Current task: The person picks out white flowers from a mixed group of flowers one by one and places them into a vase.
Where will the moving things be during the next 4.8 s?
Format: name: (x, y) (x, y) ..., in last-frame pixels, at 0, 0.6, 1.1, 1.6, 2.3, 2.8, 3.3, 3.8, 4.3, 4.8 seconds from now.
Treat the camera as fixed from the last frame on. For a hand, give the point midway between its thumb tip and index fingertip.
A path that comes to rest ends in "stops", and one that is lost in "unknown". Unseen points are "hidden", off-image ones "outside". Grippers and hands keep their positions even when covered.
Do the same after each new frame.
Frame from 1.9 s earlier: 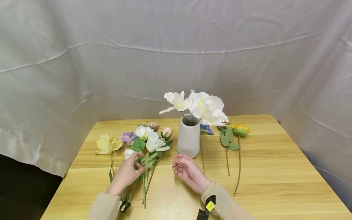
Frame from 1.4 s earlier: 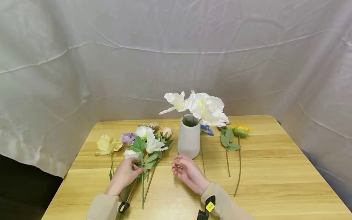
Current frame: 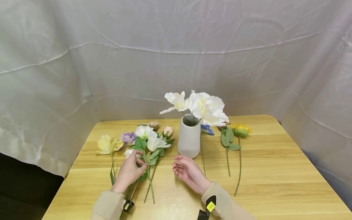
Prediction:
white ruffled iris flower: (155, 145) (154, 144) (152, 142) (151, 142) (147, 140) (147, 138) (150, 138) (148, 137) (149, 136) (148, 133)
left hand: (147, 159) (145, 158) (143, 156) (140, 156) (141, 157) (144, 155) (146, 154) (147, 158) (147, 156) (143, 155)
right hand: (175, 161) (176, 161) (176, 161) (175, 162) (174, 163) (161, 178) (157, 181) (158, 179) (160, 178) (164, 177)

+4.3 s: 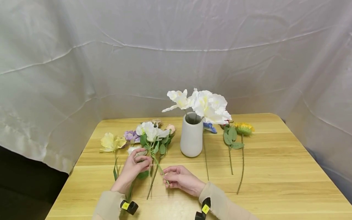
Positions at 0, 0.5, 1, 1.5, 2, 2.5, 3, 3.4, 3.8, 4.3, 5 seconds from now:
white ruffled iris flower: (151, 134) (151, 132) (143, 128) (135, 120) (138, 108) (147, 94) (159, 76) (165, 73) (170, 82) (178, 92) (179, 89)
left hand: (150, 154) (146, 153) (139, 148) (140, 143) (145, 133) (155, 122) (170, 106) (179, 100) (183, 105) (188, 111) (185, 108)
right hand: (163, 176) (166, 175) (167, 176) (170, 177) (173, 175) (188, 158) (204, 142) stops

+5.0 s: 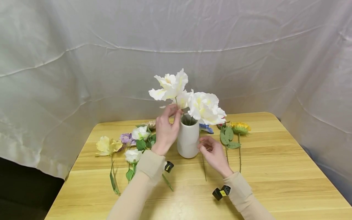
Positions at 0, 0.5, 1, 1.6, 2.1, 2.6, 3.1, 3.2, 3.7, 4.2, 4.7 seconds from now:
white ruffled iris flower: (172, 90) (169, 101) (170, 101) (174, 102) (173, 104) (172, 100) stops
left hand: (181, 109) (181, 111) (177, 110) (181, 111) (181, 115) (179, 124) (179, 129) (179, 128) (178, 124) (157, 127) (145, 142)
right hand: (201, 144) (201, 144) (201, 144) (201, 144) (201, 144) (199, 140) (197, 139) (197, 139) (197, 142) (188, 148) (176, 154)

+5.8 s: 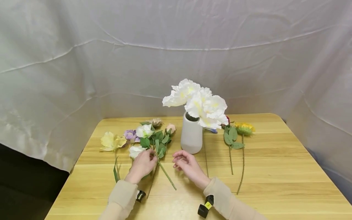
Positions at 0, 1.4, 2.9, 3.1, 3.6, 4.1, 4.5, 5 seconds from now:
white rose with leafy stem: (151, 145) (151, 144) (144, 126) (141, 120) (141, 102) (140, 84) (146, 73) (156, 74)
left hand: (158, 154) (154, 150) (151, 138) (150, 133) (153, 120) (161, 108) (169, 99) (178, 98)
right hand: (175, 159) (176, 161) (189, 155) (193, 151) (205, 139) (197, 131) stops

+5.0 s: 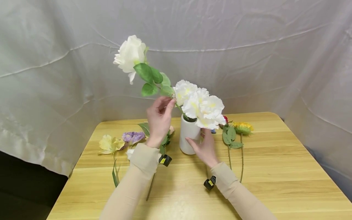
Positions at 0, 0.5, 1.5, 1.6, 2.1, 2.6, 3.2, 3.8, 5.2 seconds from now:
white rose with leafy stem: (152, 76) (164, 83) (169, 92) (169, 93) (172, 93) (162, 104) (167, 95) (173, 99) (172, 103)
left hand: (175, 99) (181, 105) (181, 111) (181, 112) (183, 113) (176, 109) (178, 108) (182, 114) (183, 112)

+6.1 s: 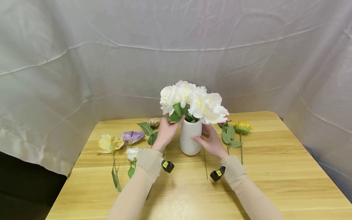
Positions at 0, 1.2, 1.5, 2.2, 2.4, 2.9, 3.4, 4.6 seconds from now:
white rose with leafy stem: (132, 165) (132, 165) (132, 165) (132, 165) (132, 165) (133, 172) (134, 169) (134, 149)
left hand: (183, 112) (165, 135) (156, 141) (129, 165) (131, 173) (136, 183) (136, 180) (137, 152)
right hand: (196, 129) (197, 129) (197, 136) (173, 150) (169, 155) (168, 158) (168, 159) (177, 158)

